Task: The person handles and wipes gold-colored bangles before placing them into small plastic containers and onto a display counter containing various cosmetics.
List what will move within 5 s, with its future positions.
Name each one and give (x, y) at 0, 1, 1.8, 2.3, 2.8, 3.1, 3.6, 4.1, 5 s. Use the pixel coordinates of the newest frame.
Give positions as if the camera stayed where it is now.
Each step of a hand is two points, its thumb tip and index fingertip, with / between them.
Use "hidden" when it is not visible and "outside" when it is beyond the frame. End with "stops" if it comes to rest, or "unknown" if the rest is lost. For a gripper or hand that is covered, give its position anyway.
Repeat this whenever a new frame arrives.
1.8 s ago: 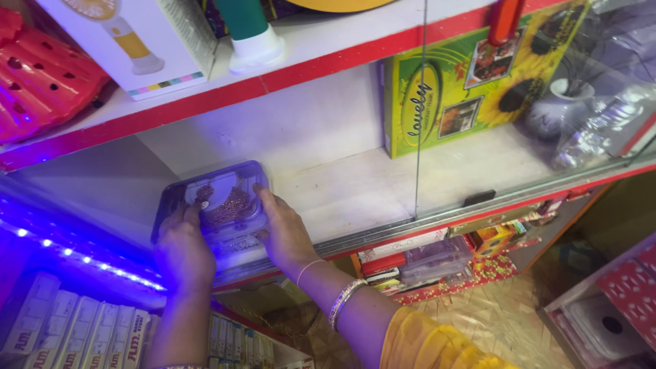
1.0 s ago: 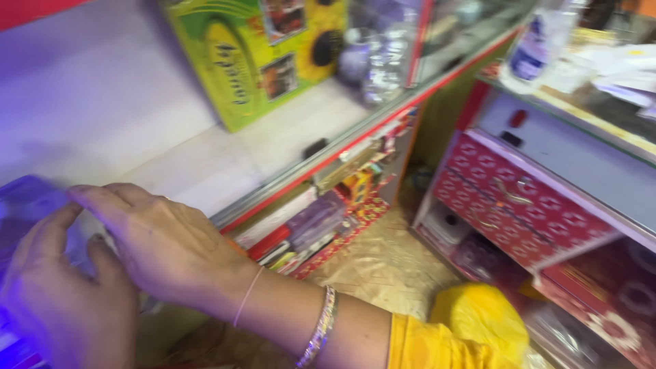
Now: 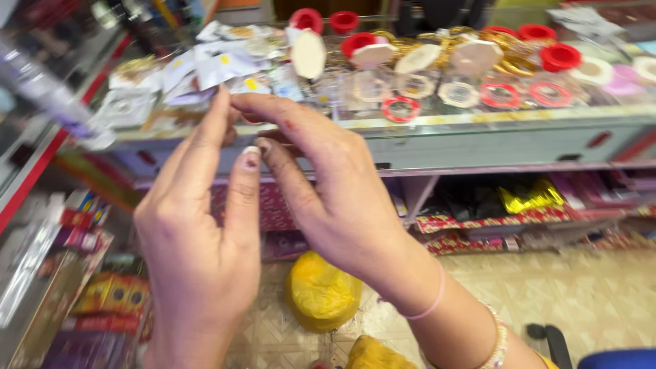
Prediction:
bunch of gold bangles: hidden hidden hidden hidden hidden hidden hidden (503, 69) (520, 58)
left hand: (248, 151)/(217, 89) (548, 91)/(559, 22) (596, 50)/(631, 2) (604, 48)/outside outside outside (591, 61)/(602, 11) (504, 95)/(508, 72) (521, 70)/(516, 60)
right hand: (267, 149)/(240, 90) (598, 48)/(596, 20) outside outside outside outside (651, 18)/(634, 0) (605, 55)/(584, 43) (601, 67)/(579, 57)

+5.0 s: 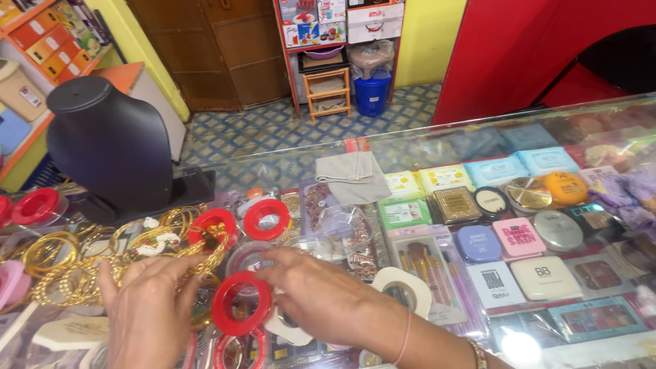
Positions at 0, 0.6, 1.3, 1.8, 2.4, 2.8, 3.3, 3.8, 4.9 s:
bunch of gold bangles: (205, 254) (274, 252) (319, 258) (342, 259) (342, 253) (347, 252) (359, 252) (359, 263) (390, 257)
left hand: (201, 279)/(198, 260) (294, 277)/(285, 254) (294, 273)/(299, 242) (332, 270)/(347, 246) (345, 272)/(352, 257) (336, 271)/(346, 249) (307, 273)/(327, 254) (327, 277)/(341, 255) (374, 255)/(374, 239)
right hand: (283, 300)/(259, 276) (289, 310)/(299, 213) (338, 294)/(324, 224) (354, 311)/(325, 235) (357, 298)/(334, 229) (364, 291)/(343, 226) (399, 226)/(368, 219) (378, 303)/(358, 211) (397, 302)/(384, 221)

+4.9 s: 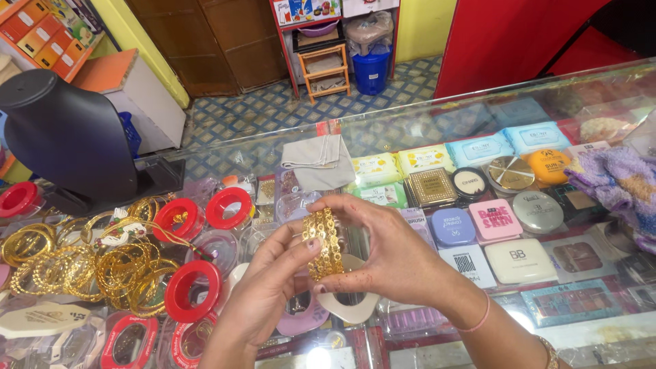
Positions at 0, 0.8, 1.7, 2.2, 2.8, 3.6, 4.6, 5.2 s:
bunch of gold bangles: (324, 246) (319, 265) (335, 262) (345, 261) (338, 263) (328, 265) (365, 245) (348, 249)
left hand: (309, 244)/(319, 227) (297, 264)/(318, 236) (347, 278)/(337, 234) (343, 266)/(344, 231) (346, 270)/(340, 236) (304, 266)/(324, 232) (315, 257)/(349, 229) (309, 244)/(342, 216)
right hand: (316, 293)/(314, 210) (328, 324)/(310, 218) (340, 308)/(319, 232) (342, 311)/(319, 226) (342, 321)/(318, 224) (348, 319)/(333, 216) (424, 265)/(382, 176) (367, 290)/(361, 200)

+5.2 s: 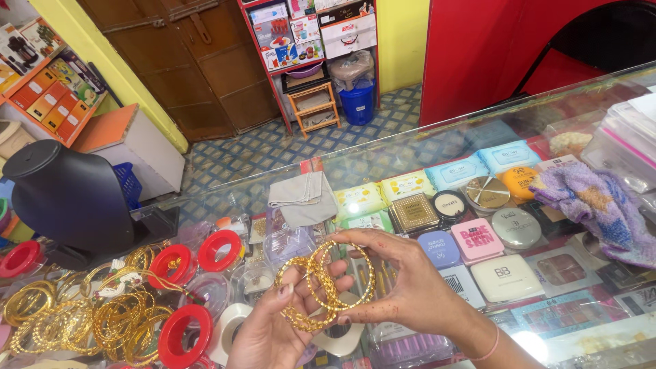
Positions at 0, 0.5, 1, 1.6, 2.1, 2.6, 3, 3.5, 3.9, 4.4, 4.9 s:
bunch of gold bangles: (325, 285) (351, 269) (366, 247) (361, 257) (420, 251) (406, 247) (390, 245) (386, 247) (389, 253) (406, 249) (382, 270)
left hand: (288, 283)/(321, 252) (310, 264)/(354, 252) (299, 255)/(353, 238) (323, 258)/(344, 235) (373, 253)/(386, 245) (332, 254)/(362, 244) (322, 256)/(350, 243) (333, 255)/(352, 246) (335, 257)/(353, 249) (356, 257)/(370, 244) (352, 264)/(368, 252)
right hand: (343, 324)/(333, 238) (350, 322)/(344, 234) (373, 288)/(377, 208) (422, 281)/(415, 221) (437, 256)/(434, 257) (445, 245)/(451, 245) (425, 273)/(422, 222) (422, 271)/(416, 222) (418, 275)/(417, 226) (400, 307)/(377, 240) (390, 320)/(365, 243)

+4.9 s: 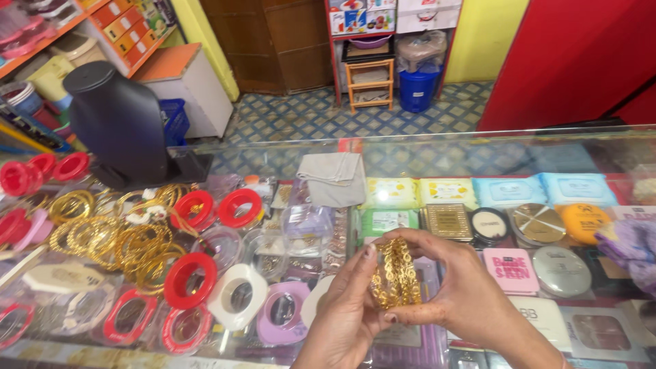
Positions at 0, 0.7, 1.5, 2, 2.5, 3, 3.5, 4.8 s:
bunch of gold bangles: (395, 275) (299, 272) (299, 251) (329, 251) (325, 251) (325, 251) hidden (387, 231)
small clear plastic bangle container: (306, 222) (306, 222) (306, 222) (306, 222) (306, 222) (306, 225) (327, 234) hidden
left hand: (365, 253)/(386, 245) (326, 250)/(347, 246) (315, 242)/(319, 215) (301, 331)/(293, 268) (270, 326)/(265, 266) (271, 321)/(265, 266) (294, 312)/(290, 266) (335, 264)/(321, 206)
right hand: (389, 322)/(385, 236) (352, 314)/(350, 234) (350, 286)/(359, 217) (369, 283)/(372, 219) (360, 271)/(364, 215) (319, 255)/(316, 242) (342, 259)/(340, 249) (394, 255)/(403, 246)

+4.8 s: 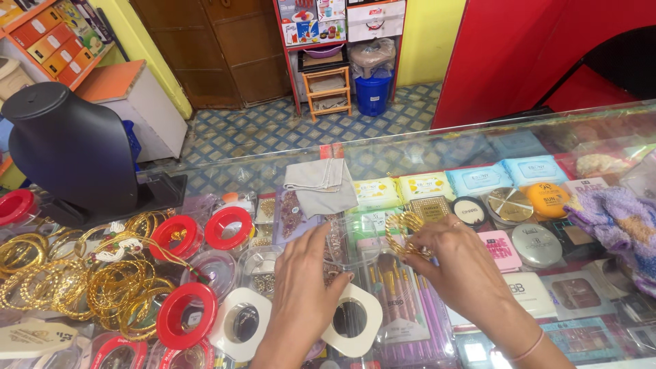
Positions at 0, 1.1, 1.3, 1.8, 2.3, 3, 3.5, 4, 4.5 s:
bunch of gold bangles: (407, 236) (351, 241) (355, 240) (359, 241) stops
pink bangle box lid: (299, 335) (299, 335) (299, 335) (299, 335) (299, 335) (299, 335) (301, 328) (301, 305) (286, 285)
white bangle box lid: (350, 319) (350, 319) (350, 319) (350, 319) (350, 319) (350, 319) (347, 320) (345, 313) (336, 307)
left hand: (346, 277)/(324, 219) (348, 274)/(343, 222) (339, 272)/(346, 252) (344, 265)/(347, 264) (348, 275)/(354, 266) (334, 273)/(345, 260) (312, 350)/(306, 292) (310, 319)/(309, 279) (294, 300)/(293, 257)
right hand: (405, 258)/(411, 248) (370, 266)/(357, 250) (374, 264)/(365, 257) (377, 266)/(372, 258) (378, 267)/(373, 260) (364, 281)/(368, 266) (349, 308)/(342, 287) (336, 304)/(328, 283) (333, 298)/(325, 274)

